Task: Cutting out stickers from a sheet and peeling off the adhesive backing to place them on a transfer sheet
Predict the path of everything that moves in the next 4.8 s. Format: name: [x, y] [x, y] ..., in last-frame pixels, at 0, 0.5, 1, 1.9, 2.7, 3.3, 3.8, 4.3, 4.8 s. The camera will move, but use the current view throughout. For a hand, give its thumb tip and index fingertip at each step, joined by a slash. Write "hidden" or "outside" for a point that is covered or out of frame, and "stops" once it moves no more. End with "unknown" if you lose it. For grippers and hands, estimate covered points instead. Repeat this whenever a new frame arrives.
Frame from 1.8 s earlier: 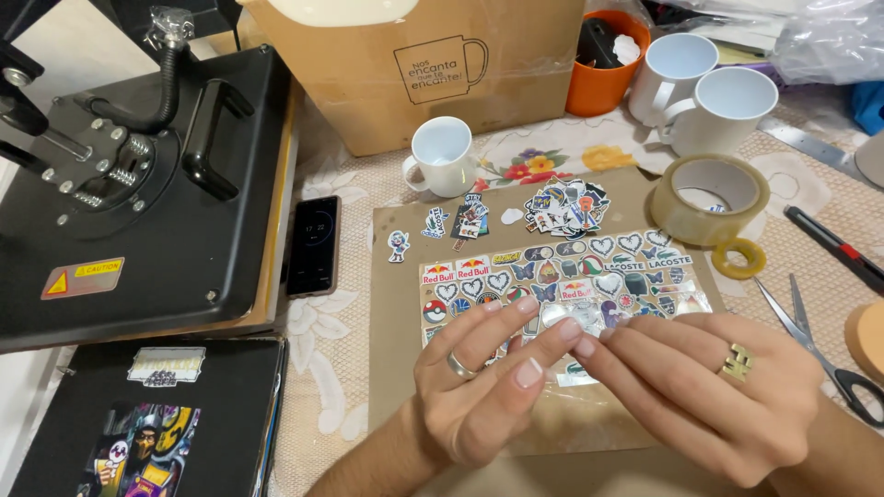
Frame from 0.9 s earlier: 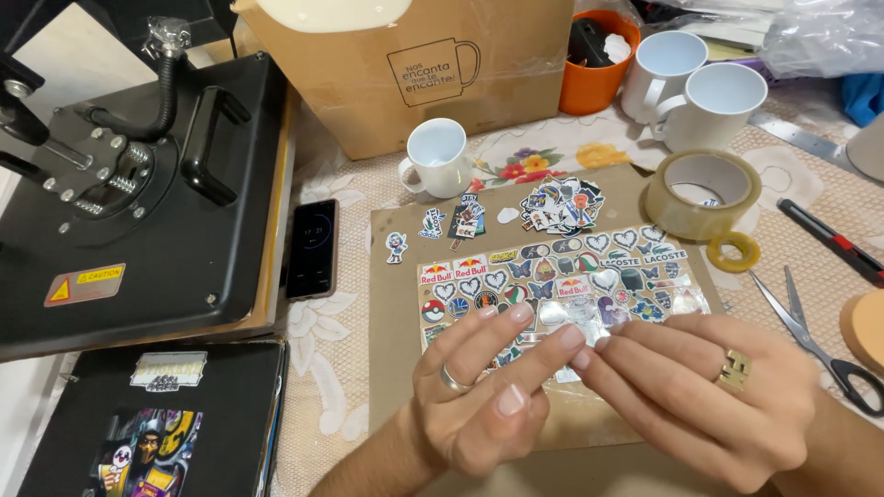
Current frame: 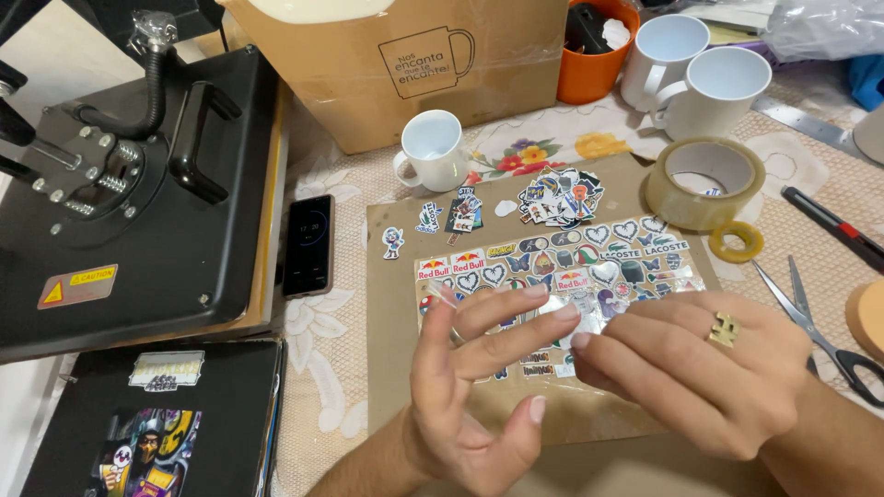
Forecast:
tiny black-and-white sticker: [572, 335] [540, 346] [521, 337] [606, 357] [570, 378] [505, 364] stops
small strip of clear tape: [438, 291] [427, 247] [427, 223] hidden hidden hidden hidden hidden hidden
left hand: [535, 400]/[443, 304] [522, 354]/[423, 264] [519, 335]/[428, 234] [572, 371]/[579, 328] [472, 367]/[450, 304] [485, 396]/[493, 358] [486, 398]/[498, 360] [498, 404]/[505, 363] [521, 423]/[507, 368]
right hand: [584, 365]/[591, 341] [574, 340]/[576, 337] [544, 325]/[553, 324] [615, 362]/[623, 371] [591, 375]/[600, 394] [521, 362]/[526, 368] [527, 364]/[536, 371] [532, 364]/[540, 370] [596, 380]/[601, 384]

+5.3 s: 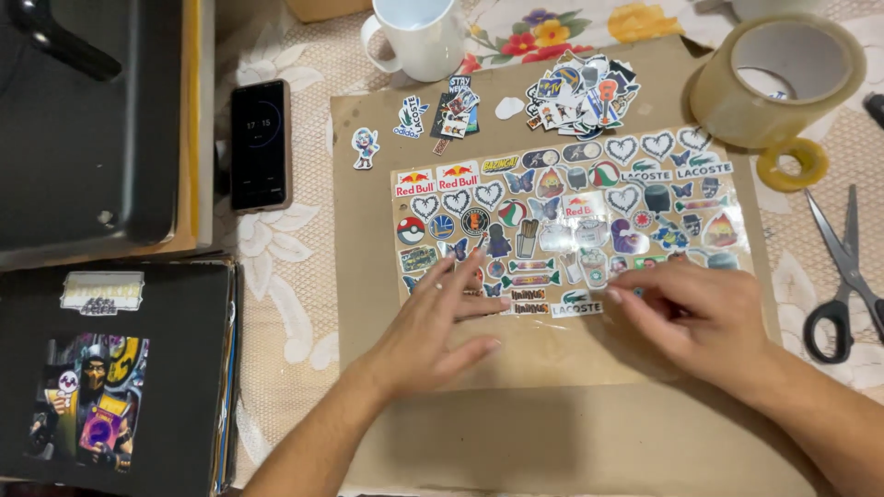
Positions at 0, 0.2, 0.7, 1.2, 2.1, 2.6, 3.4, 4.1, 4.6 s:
black-handled scissors: [851, 276] [851, 276] hidden hidden outside [609, 387] [601, 386] [647, 356] [841, 309]
small strip of clear tape: hidden hidden [359, 234] [420, 266] [576, 352] hidden hidden hidden hidden
left hand: [500, 349]/[487, 267] [393, 282]/[391, 257] [352, 250]/[354, 239] [415, 296]/[416, 280] [567, 368]/[575, 355] [539, 363]/[530, 344] [537, 327]/[545, 315] [592, 298]/[623, 266] [494, 271]/[473, 218]
right hand: [619, 294]/[617, 291] [741, 248]/[743, 235] unknown

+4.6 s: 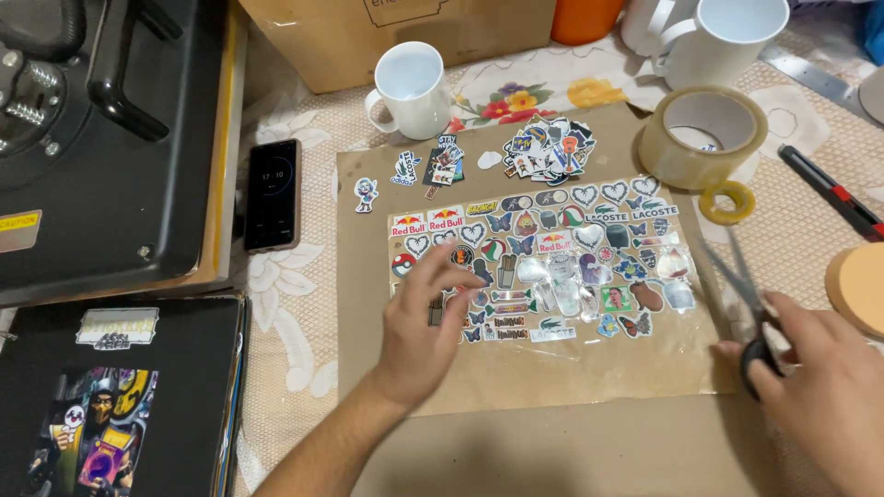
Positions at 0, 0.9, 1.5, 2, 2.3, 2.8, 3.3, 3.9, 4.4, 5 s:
black-handled scissors: [756, 312] [754, 301] [753, 293] stops
round black logo sticker: hidden [484, 159] [469, 265] [497, 316] [497, 337] [512, 386] [520, 346] [520, 336] stops
blue turtle sticker with white back: [489, 160] [481, 159] [463, 266] [499, 318] [517, 381] stops
left hand: [471, 291]/[450, 245] [397, 260]/[369, 225] [428, 272]/[385, 227] [477, 314]/[428, 238] [477, 338]/[423, 304] outside/[491, 430] [505, 464]/[512, 389] [509, 428]/[515, 368] [501, 362]/[490, 364] [499, 350]/[491, 341]
right hand: [738, 349]/[761, 296] [491, 170]/[488, 147] [471, 276]/[471, 250] [510, 320]/[513, 305] [519, 363]/[510, 351] [534, 393]/[528, 385] [535, 345]/[540, 357] [534, 344]/[540, 355] [535, 337]/[541, 340] [532, 337]/[542, 306]

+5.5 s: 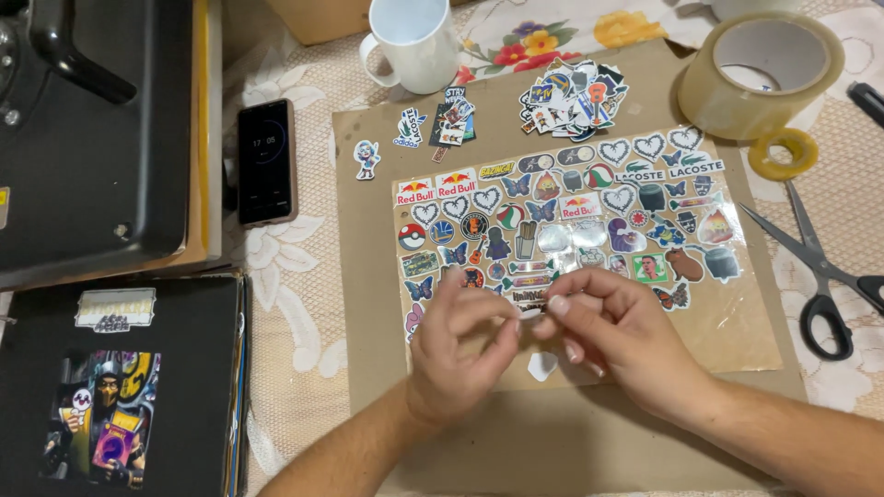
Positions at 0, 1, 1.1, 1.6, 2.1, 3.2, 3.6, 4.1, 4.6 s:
round black logo sticker: [532, 312] [536, 343] [542, 353] [540, 365] [541, 369] [626, 311] [615, 307] stops
left hand: [513, 318]/[490, 289] [516, 341]/[463, 308] [524, 349]/[473, 324] [524, 363]/[498, 371] [499, 406]/[526, 370] [526, 335]/[508, 273] [552, 365]/[548, 294] [519, 325]/[496, 265] [500, 312]/[489, 269]
right hand: [557, 302]/[545, 303] [554, 333]/[555, 325] [559, 349]/[557, 341] [557, 372]/[559, 357] [558, 376]/[553, 360] [637, 300]/[652, 319] [626, 301]/[637, 316] [627, 300]/[637, 316] [623, 305]/[631, 273]

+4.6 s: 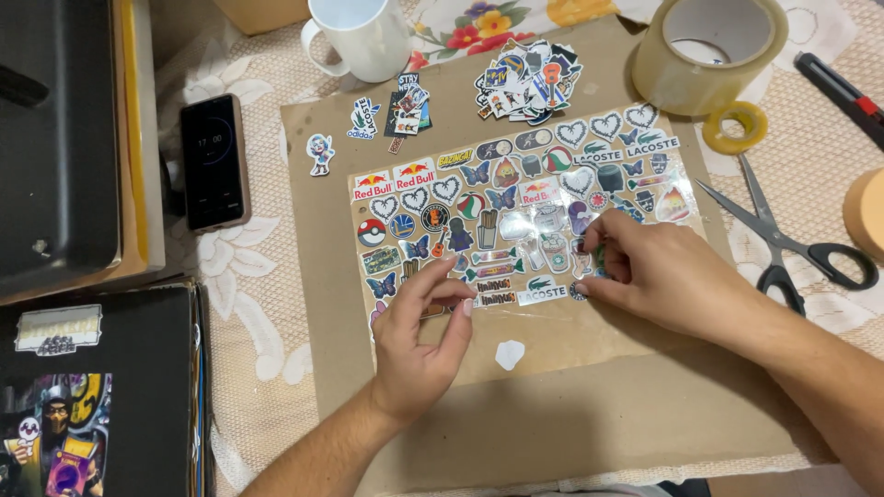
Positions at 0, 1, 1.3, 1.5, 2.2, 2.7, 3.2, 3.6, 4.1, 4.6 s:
blue turtle sticker with white back: [510, 355] [510, 355] [510, 355] [510, 355] [504, 358] [518, 371] [518, 343] [526, 309] [520, 306] [527, 300]
left hand: [464, 303]/[449, 260] [455, 279]/[462, 269] [493, 319]/[508, 306] [490, 317]/[505, 300] [460, 295]/[472, 278] [470, 296]/[484, 283] [444, 327]/[456, 316] [474, 338]/[494, 349] [504, 326]/[508, 310] [481, 327]/[487, 311]
right hand: [589, 287]/[596, 254] [723, 300]/[724, 284] [539, 333]/[521, 318] [522, 319]/[524, 322] [515, 365]/[503, 344] [533, 377]/[521, 359] [562, 373]/[546, 356] [542, 317]/[536, 308] [538, 307]/[522, 304] [532, 300]/[524, 303]

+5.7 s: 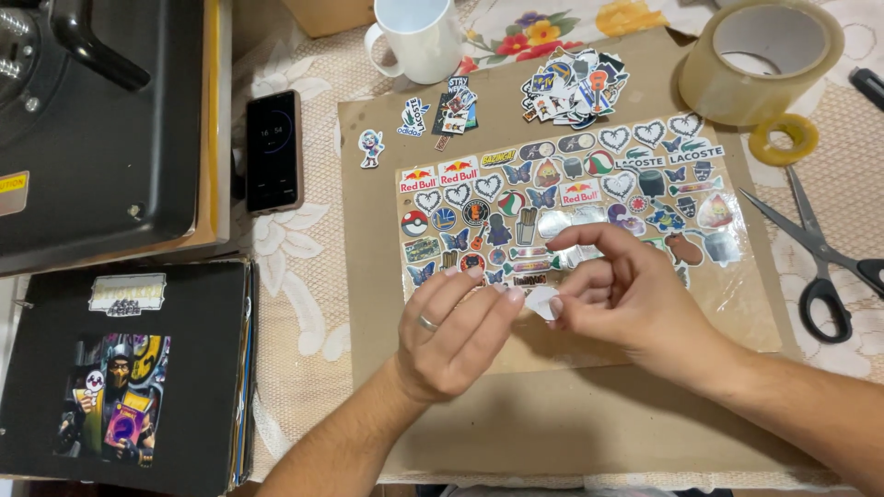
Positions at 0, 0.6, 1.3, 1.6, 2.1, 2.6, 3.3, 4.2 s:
blue turtle sticker with white back: [541, 301] [522, 288] [734, 235] [717, 286] [707, 278] [707, 276] [708, 274] [712, 291]
left hand: [518, 310]/[515, 296] [513, 300]/[509, 298] [507, 291]/[518, 281] [498, 282]/[510, 277] [500, 284]/[510, 279] [504, 286]/[515, 280] [506, 286]/[519, 281] [523, 298]/[526, 297]
right hand: [551, 305]/[550, 254] [544, 292]/[552, 303] [762, 238]/[751, 238] [736, 291]/[725, 307] [724, 282]/[723, 303] [729, 296]/[730, 310] [707, 308]/[721, 307] [649, 186]/[638, 175]

